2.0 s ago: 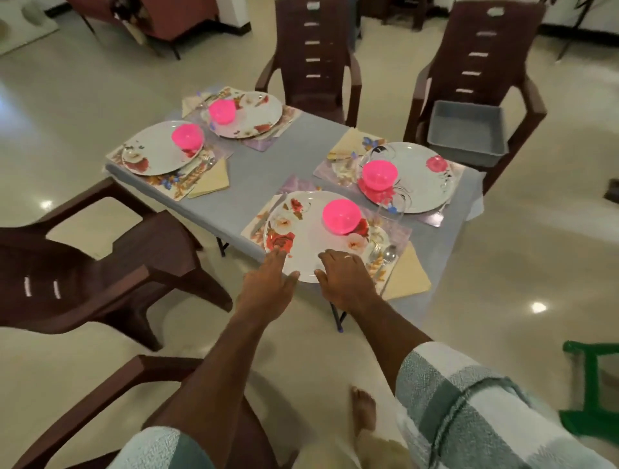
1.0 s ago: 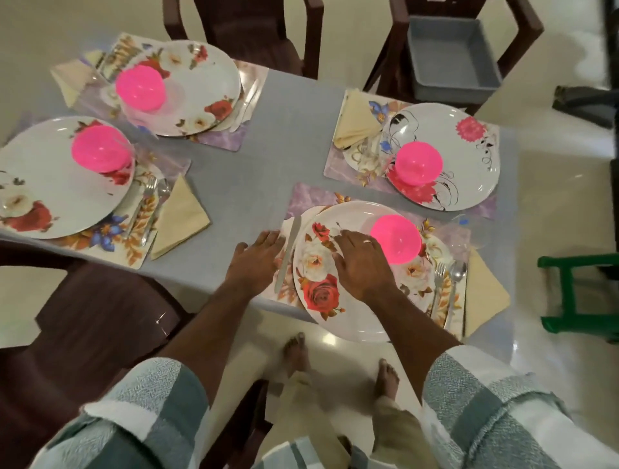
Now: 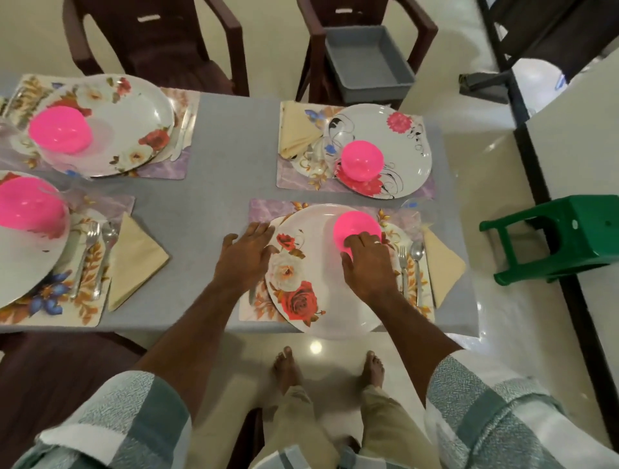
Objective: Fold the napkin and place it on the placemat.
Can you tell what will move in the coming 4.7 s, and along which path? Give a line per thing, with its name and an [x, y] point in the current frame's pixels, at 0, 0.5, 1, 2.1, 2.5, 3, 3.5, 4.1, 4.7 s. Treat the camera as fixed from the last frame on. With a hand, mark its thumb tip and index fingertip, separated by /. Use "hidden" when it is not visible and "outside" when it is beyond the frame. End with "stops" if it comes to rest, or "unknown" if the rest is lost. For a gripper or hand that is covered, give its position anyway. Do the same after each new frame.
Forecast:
left hand: [268, 244]/[271, 225] [317, 248]/[318, 226] [338, 247]/[336, 242] [399, 261]/[398, 249] [410, 288]/[406, 273] [409, 299]/[401, 271] [410, 292]/[400, 266] [405, 293]/[393, 269] [424, 290]/[419, 267]
right hand: [346, 255]/[347, 244] [363, 246]/[365, 237] [396, 256]/[399, 254] [408, 228]/[416, 187] [431, 279]/[429, 260] [419, 283]/[414, 266] [422, 280]/[415, 258] [405, 283]/[400, 258] [453, 265]/[455, 251]

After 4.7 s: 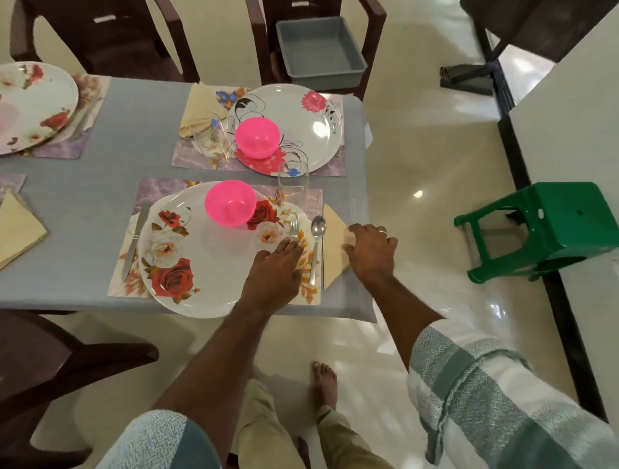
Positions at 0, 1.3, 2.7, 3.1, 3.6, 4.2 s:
left hand: [298, 266]/[300, 244] [318, 260]/[319, 235] [354, 107]/[331, 105] [372, 148]/[357, 154] [362, 148]/[341, 153] [366, 130]/[347, 143]
right hand: [346, 244]/[352, 230] [334, 256]/[341, 225] [361, 87]/[345, 80] [351, 110]/[341, 115] [345, 107]/[342, 117] [340, 107]/[337, 110]

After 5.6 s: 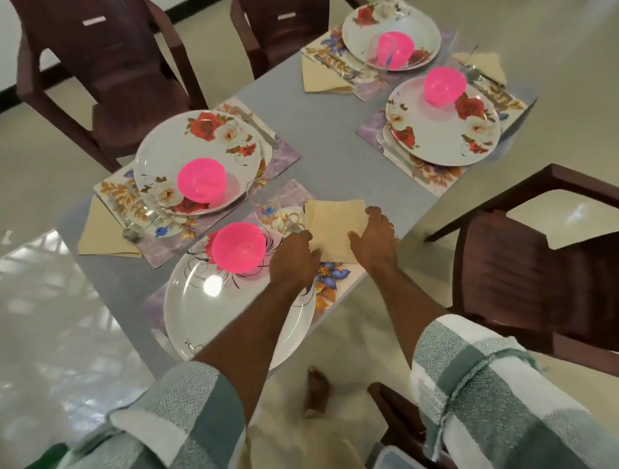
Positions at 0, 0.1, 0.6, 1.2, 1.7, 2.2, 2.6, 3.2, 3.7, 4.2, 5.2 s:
yellow napkin: [336, 229] [337, 229] [338, 223] [350, 212] [352, 210] [353, 212] [353, 208] [353, 211] [359, 213] stops
left hand: [317, 249]/[309, 235] [320, 241]/[308, 229] [323, 232]/[310, 228] [324, 207]/[324, 214] [339, 217]/[332, 211] [346, 217]/[331, 209] [346, 213]/[333, 210] [338, 209]/[332, 204] [289, 240]/[290, 235] [283, 249]/[283, 241] [230, 243]/[228, 230]
right hand: [350, 233]/[366, 214] [353, 231]/[368, 212] [332, 252]/[347, 224] [369, 217]/[375, 208] [358, 236]/[358, 227] [359, 234]/[366, 219] [362, 231]/[361, 222] [363, 228]/[363, 218] [338, 231]/[332, 231] [322, 246]/[323, 242] [266, 215]/[250, 179]

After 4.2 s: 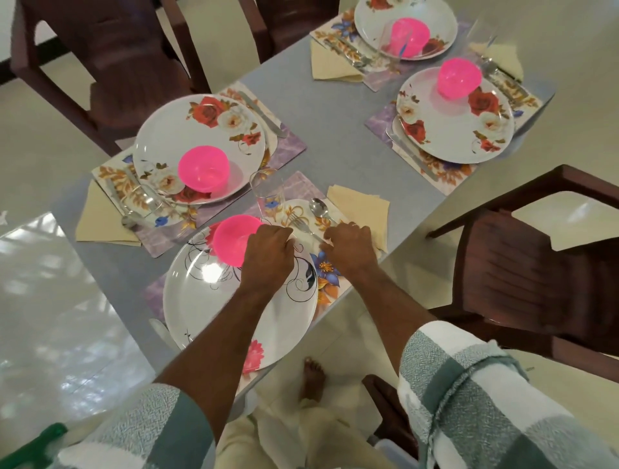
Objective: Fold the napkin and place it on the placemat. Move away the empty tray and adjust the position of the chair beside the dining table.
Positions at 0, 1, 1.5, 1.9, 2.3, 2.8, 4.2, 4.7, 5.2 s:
gray plastic tray: [397, 455] [397, 455] [397, 455] [397, 455] [397, 455] [397, 455] outside outside outside
left hand: [287, 244]/[287, 235] [233, 236]/[231, 222] [237, 237]/[236, 222] [278, 264]/[279, 253] [350, 409]/[352, 396] outside outside [375, 455]/[378, 448] outside
right hand: [326, 241]/[327, 237] [270, 208]/[254, 170] [287, 204]/[263, 155] [328, 270]/[325, 252] [365, 450]/[364, 428] outside outside outside outside

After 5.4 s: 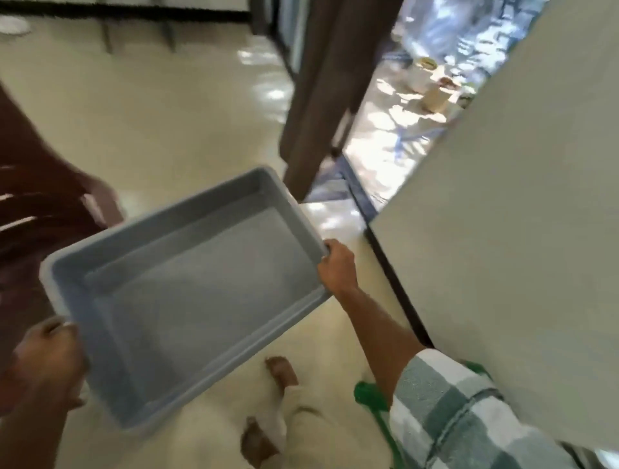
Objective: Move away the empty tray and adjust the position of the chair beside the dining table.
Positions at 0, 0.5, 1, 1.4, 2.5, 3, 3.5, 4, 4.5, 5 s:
gray plastic tray: [189, 298] [446, 343] [541, 456] [525, 457] [294, 302] stops
brown plastic armchair with green sticker: [39, 208] [39, 208] [39, 208] [39, 208] [39, 208] [39, 208] [39, 208] [39, 208] [1, 226] [17, 235]
right hand: [324, 263]/[322, 251] [533, 435]/[532, 420] outside outside [528, 416]/[547, 400] [332, 293]/[331, 262] [148, 262]/[134, 241] [91, 145]/[75, 141] outside outside

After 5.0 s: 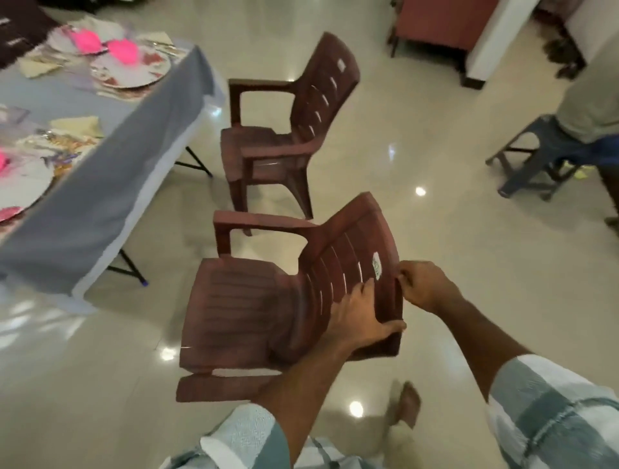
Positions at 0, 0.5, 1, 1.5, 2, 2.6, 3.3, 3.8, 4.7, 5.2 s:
brown plastic armchair with green sticker: [295, 300] [291, 293] [264, 288] [219, 268] [198, 258] [207, 246] [228, 205] stops
brown plastic armchair with white sticker: [285, 135] [285, 135] [285, 135] [285, 135] [285, 135] [285, 135] [282, 136] [283, 152] [253, 166] [248, 162]
left hand: [405, 320]/[370, 278] [409, 311]/[384, 311] [373, 298]/[351, 286] [267, 288]/[255, 280] [231, 278]/[220, 269] [274, 204]/[264, 213] [364, 69]/[354, 71] [358, 66]/[349, 67] [329, 98]/[318, 98] [304, 108]/[295, 106]
right hand: [398, 276]/[397, 279] [390, 248]/[379, 251] [367, 232]/[360, 234] [304, 221]/[287, 218] [266, 209]/[253, 209] [285, 181]/[264, 181] [365, 67]/[358, 71] [356, 57]/[344, 60] [334, 64]/[325, 67] [332, 74]/[324, 77]

